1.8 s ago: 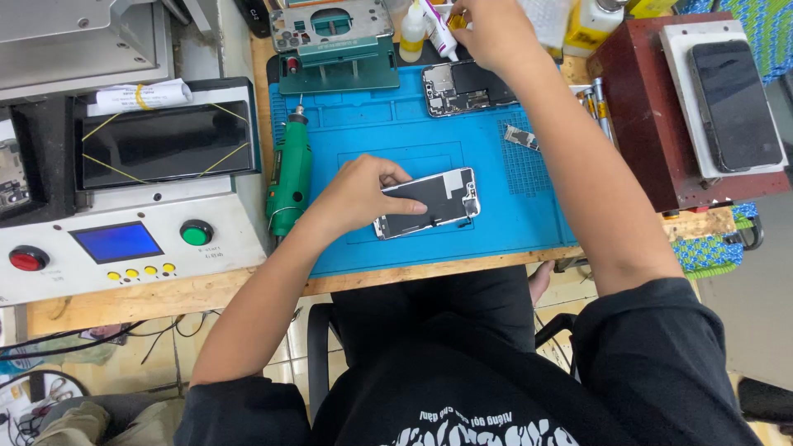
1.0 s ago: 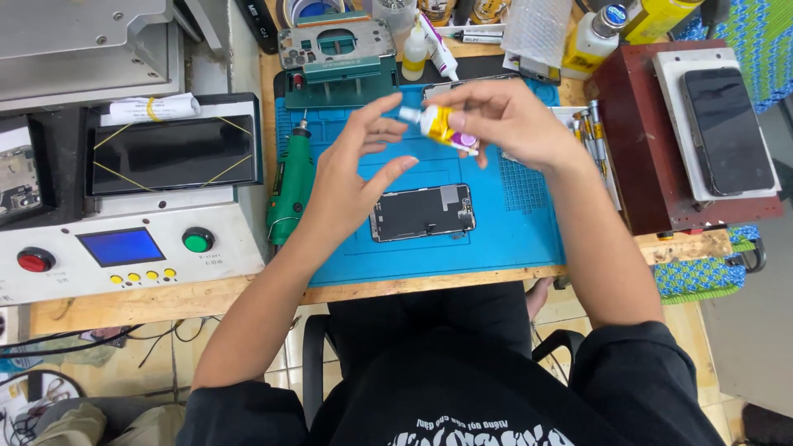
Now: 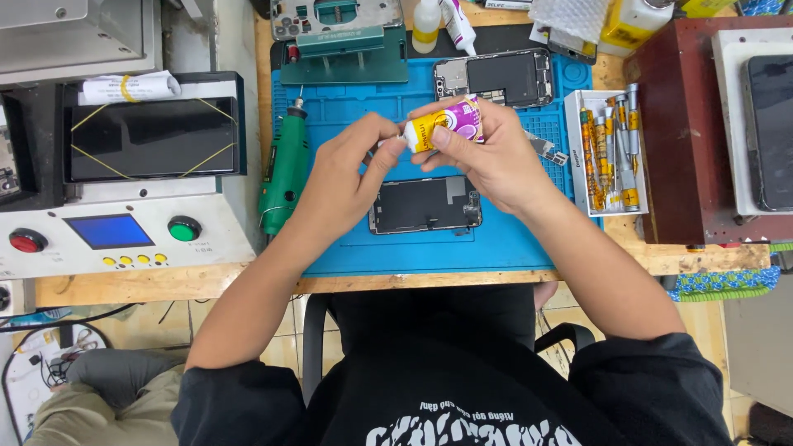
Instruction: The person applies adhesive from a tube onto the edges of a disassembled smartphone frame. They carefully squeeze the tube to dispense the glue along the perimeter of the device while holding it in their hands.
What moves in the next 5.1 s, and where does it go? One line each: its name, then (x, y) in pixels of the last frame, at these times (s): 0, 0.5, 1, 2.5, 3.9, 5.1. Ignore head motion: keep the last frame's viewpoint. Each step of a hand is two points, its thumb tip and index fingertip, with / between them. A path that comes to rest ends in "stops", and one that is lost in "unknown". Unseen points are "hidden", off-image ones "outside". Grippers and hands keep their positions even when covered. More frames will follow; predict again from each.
black smartphone screen assembly: (425, 204) (425, 204) (425, 204) (425, 204) (436, 183) (393, 226)
yellow and purple glue tube: (444, 126) (517, 63) (474, 99) hidden (542, 85) (505, 242)
small white tube cap: (398, 134) (360, 127) stops
left hand: (401, 139)/(396, 151) (371, 129)/(367, 124) (362, 143)/(361, 122) (388, 241)/(400, 169) (419, 179)/(422, 165) (407, 229)/(399, 203)
right hand: (429, 135)/(415, 113) (514, 67)/(508, 47) (466, 110)/(459, 86) (574, 58)/(552, 66) (556, 81)/(534, 56) (499, 280)/(472, 220)

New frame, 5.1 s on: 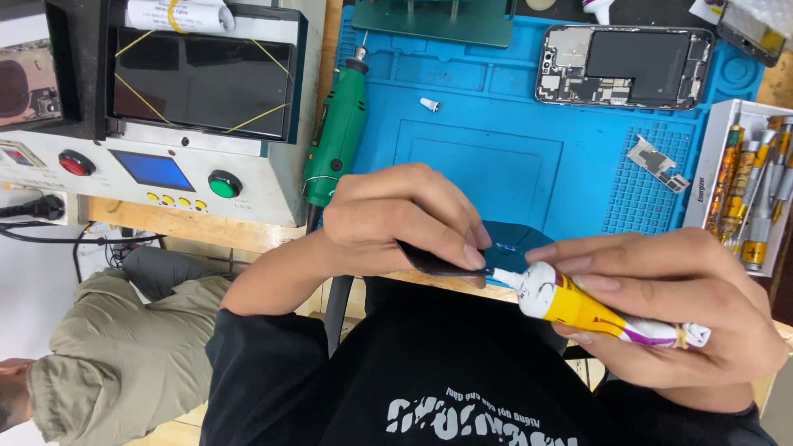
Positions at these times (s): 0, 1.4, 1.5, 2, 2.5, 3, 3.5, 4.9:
black smartphone screen assembly: (456, 264) (507, 213) (510, 216) (502, 219) stops
yellow and purple glue tube: (595, 313) (704, 143) (660, 178) (579, 244) (542, 231) (574, 198) (569, 201) (583, 189)
left hand: (476, 286)/(476, 255) (502, 187)/(500, 122) (498, 180)/(500, 121) (482, 224)/(483, 212) (474, 202)/(472, 185) (459, 182)/(462, 176) (477, 230)/(471, 206) (488, 202)/(487, 191)
right hand: (568, 349)/(559, 277) (668, 149)/(711, 127) (621, 184)/(666, 159) (548, 244)/(579, 223) (547, 226)/(544, 219) (539, 207)/(577, 186) (551, 220)/(571, 186) (568, 207)/(580, 181)

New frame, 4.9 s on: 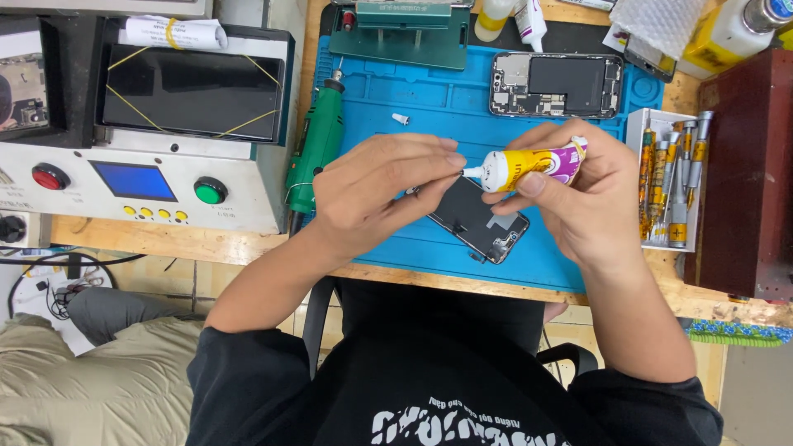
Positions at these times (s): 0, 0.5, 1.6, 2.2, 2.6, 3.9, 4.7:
black smartphone screen assembly: (472, 214) (472, 214) (472, 214) (465, 209) (460, 219) (440, 350) outside
yellow and purple glue tube: (530, 166) (540, 148) (587, 112) (568, 110) (567, 116) outside outside
left hand: (457, 175)/(456, 161) (424, 139)/(430, 143) (424, 228)/(478, 167) (417, 222)/(467, 161) (425, 217)/(433, 192) (431, 344)/(429, 331) outside
right hand: (521, 180)/(528, 161) (521, 159)/(541, 141) (581, 110)/(582, 91) (566, 111)/(563, 93) (565, 119)/(560, 97) outside outside

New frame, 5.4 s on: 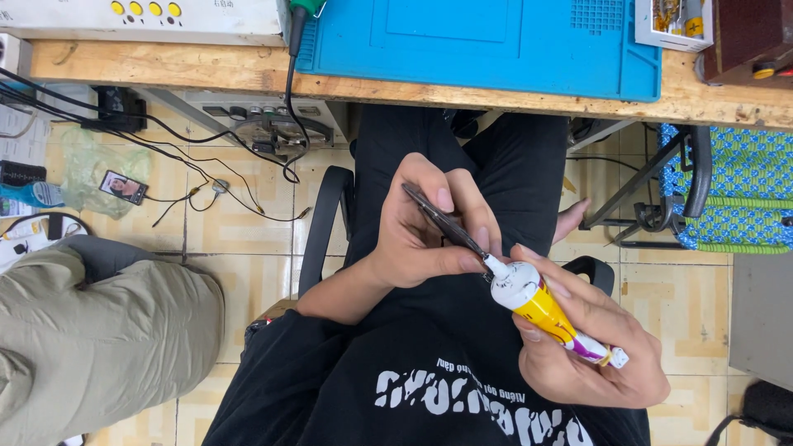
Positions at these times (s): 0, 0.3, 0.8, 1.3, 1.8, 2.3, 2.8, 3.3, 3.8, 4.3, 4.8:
black smartphone screen assembly: (449, 228) (448, 227) (448, 226) (458, 227) (458, 224) (458, 210) (450, 213) (433, 208) (427, 208) stops
yellow and purple glue tube: (551, 316) (550, 312) (548, 309) (562, 291) (549, 263) (536, 241) (542, 266) (526, 271) (523, 273) stops
left hand: (476, 263)/(442, 207) (477, 262)/(443, 206) (479, 259)/(443, 204) (486, 249)/(449, 199) (461, 212)/(450, 187) (449, 165)/(443, 146) (457, 202)/(444, 183) (449, 213)/(439, 195) (445, 218)/(433, 197) stops
right hand: (515, 312)/(554, 291) (516, 307)/(552, 292) (512, 304)/(551, 290) (541, 290)/(568, 279) (529, 267)/(561, 261) (518, 242)/(542, 238) (517, 265)/(556, 266) (508, 268)/(529, 263) (504, 268)/(528, 264) (499, 289)/(528, 265) (502, 281)/(528, 267)

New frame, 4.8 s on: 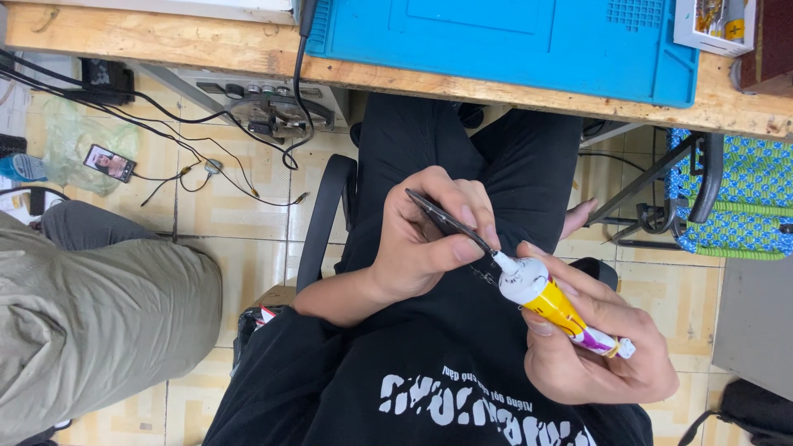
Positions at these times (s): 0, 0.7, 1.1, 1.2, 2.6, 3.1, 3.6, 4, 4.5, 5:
black smartphone screen assembly: (452, 225) (446, 222) (464, 223) (474, 229) (450, 218) (444, 210) (444, 209) (444, 206) stops
yellow and purple glue tube: (559, 308) (552, 307) (562, 291) (557, 284) (550, 294) (543, 292) stops
left hand: (481, 247)/(464, 222) (474, 245)/(456, 220) (478, 208)/(472, 190) (487, 214)/(479, 192) (478, 236)/(458, 207) (474, 233)/(452, 202) (472, 231)/(451, 203) (472, 229)/(450, 201) stops
right hand: (533, 309)/(563, 296) (523, 313)/(556, 296) (542, 289)/(575, 291) (531, 281)/(567, 278) (527, 294)/(556, 282) (519, 293)/(554, 283) stops

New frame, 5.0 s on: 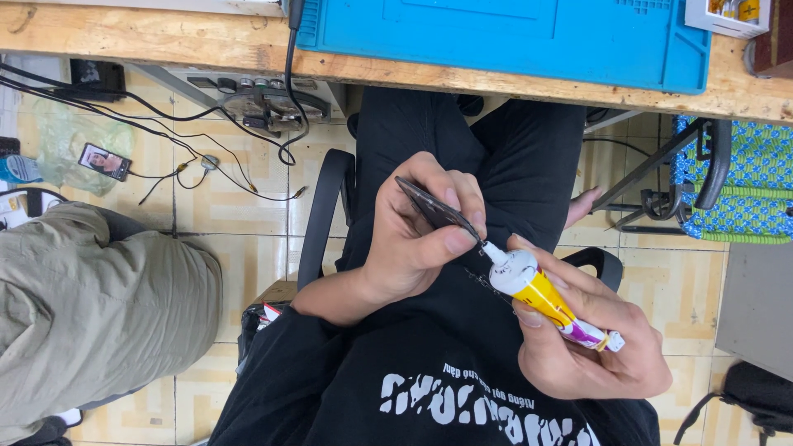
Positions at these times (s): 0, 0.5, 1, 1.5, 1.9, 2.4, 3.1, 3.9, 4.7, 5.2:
black smartphone screen assembly: (442, 213) (443, 214) (444, 215) (444, 215) (450, 217) (463, 225) (452, 215) stops
yellow and purple glue tube: (549, 300) (549, 301) (551, 302) (552, 302) (553, 300) (572, 306) (554, 297) (554, 300) stops
right hand: (519, 301)/(560, 291) (525, 307)/(557, 288) (527, 307)/(561, 293) (525, 312)/(561, 293) (527, 306)/(565, 292) (550, 309)/(588, 296) (533, 299)/(559, 281) (528, 304)/(559, 283) (530, 309)/(562, 296) (533, 313)/(568, 295)

